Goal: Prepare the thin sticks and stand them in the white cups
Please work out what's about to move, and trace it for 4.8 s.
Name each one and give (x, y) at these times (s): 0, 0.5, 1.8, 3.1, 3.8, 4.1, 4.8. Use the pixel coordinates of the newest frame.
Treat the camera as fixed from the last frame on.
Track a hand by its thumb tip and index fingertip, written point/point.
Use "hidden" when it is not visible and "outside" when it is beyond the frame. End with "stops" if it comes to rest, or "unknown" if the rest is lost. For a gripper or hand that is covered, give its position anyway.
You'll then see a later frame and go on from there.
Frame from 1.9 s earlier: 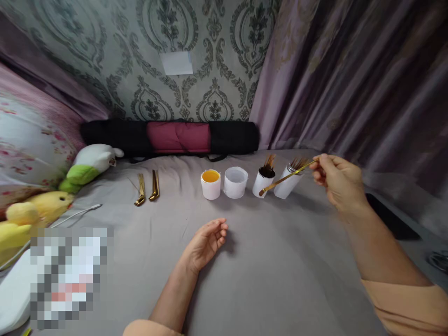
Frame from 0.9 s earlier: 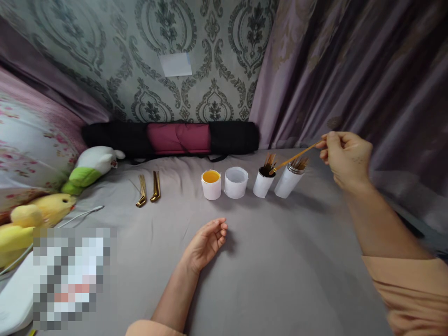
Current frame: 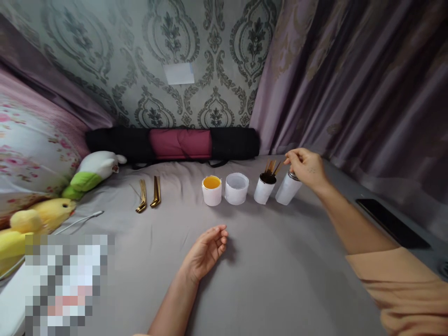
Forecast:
right hand: (289, 154)/(285, 157) (285, 157)/(281, 161) (280, 166)/(277, 168) (276, 167)/(275, 170) (276, 170)/(275, 166) (272, 168)/(271, 169) (271, 168)/(272, 169)

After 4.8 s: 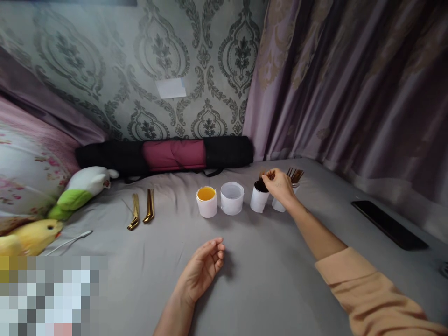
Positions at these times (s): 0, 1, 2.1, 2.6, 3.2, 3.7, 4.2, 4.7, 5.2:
left hand: (217, 243)/(221, 240) (217, 243)/(221, 240) (214, 245)/(219, 242) (216, 246)/(221, 242) (217, 246)/(221, 241) (206, 239)/(208, 234) (193, 232)/(191, 228) (175, 222)/(172, 221) unknown
right hand: (264, 176)/(265, 176) (265, 176)/(266, 177) (271, 181)/(272, 177) (275, 182)/(271, 178) (235, 219)/(231, 225) (226, 229)/(227, 239) stops

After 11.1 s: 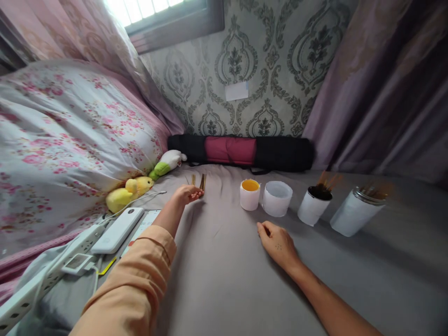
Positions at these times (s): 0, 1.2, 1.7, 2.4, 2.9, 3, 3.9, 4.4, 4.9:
thin gold stick: (188, 183) (223, 199) (229, 198) (245, 198) (257, 204) (261, 206) (264, 214) stops
left hand: (203, 189)/(203, 189) (230, 216)/(230, 212) (241, 224)/(242, 219) (246, 236)/(250, 228) (247, 238)/(251, 233) (247, 239)/(252, 233) (251, 242)/(256, 243) (256, 244)/(259, 247) (251, 242)/(256, 238)
right hand: (260, 225)/(263, 237) (262, 226)/(262, 237) (261, 226)/(262, 238) (262, 228)/(260, 236) (262, 226)/(257, 227) (262, 226)/(256, 223) (257, 224)/(254, 224) (259, 226)/(255, 226) (262, 224)/(258, 224)

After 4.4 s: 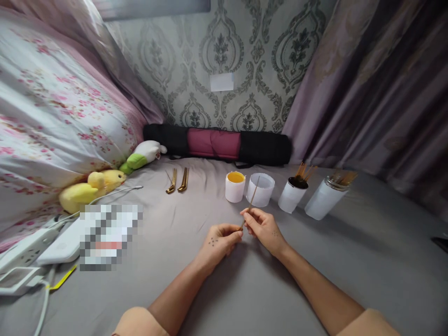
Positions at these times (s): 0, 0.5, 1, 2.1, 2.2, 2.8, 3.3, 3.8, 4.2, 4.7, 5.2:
thin gold stick: (251, 203) (254, 203) (255, 205) (255, 210) (257, 208) (254, 206) (270, 190) (282, 169) (278, 164) (267, 169) (259, 174)
left hand: (243, 233)/(246, 235) (238, 232)/(243, 227) (240, 231)/(245, 228) (239, 232)/(245, 232) (239, 232)/(244, 231) (237, 230)/(243, 230) (233, 227)/(240, 225) (228, 225)/(234, 223) stops
right hand: (246, 214)/(242, 215) (249, 213)/(244, 214) (250, 213)/(245, 212) (273, 180)/(267, 185) (274, 178)/(269, 184) (269, 173)/(268, 180) (290, 155)/(288, 164) (309, 132)/(303, 143) (297, 130)/(294, 139) (275, 143)/(273, 150) (262, 156)/(260, 161)

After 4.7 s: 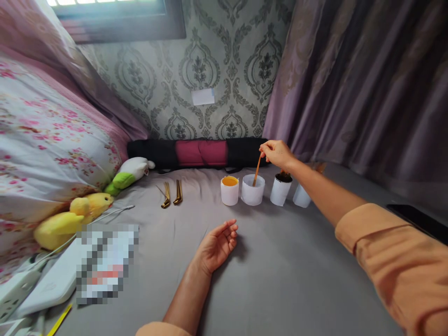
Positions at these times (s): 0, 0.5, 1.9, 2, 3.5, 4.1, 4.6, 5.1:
thin gold stick: (257, 169) (250, 175) stops
right hand: (260, 146)/(259, 152) (250, 159)/(250, 163) (253, 154)/(251, 165) (253, 154)/(251, 165) unknown

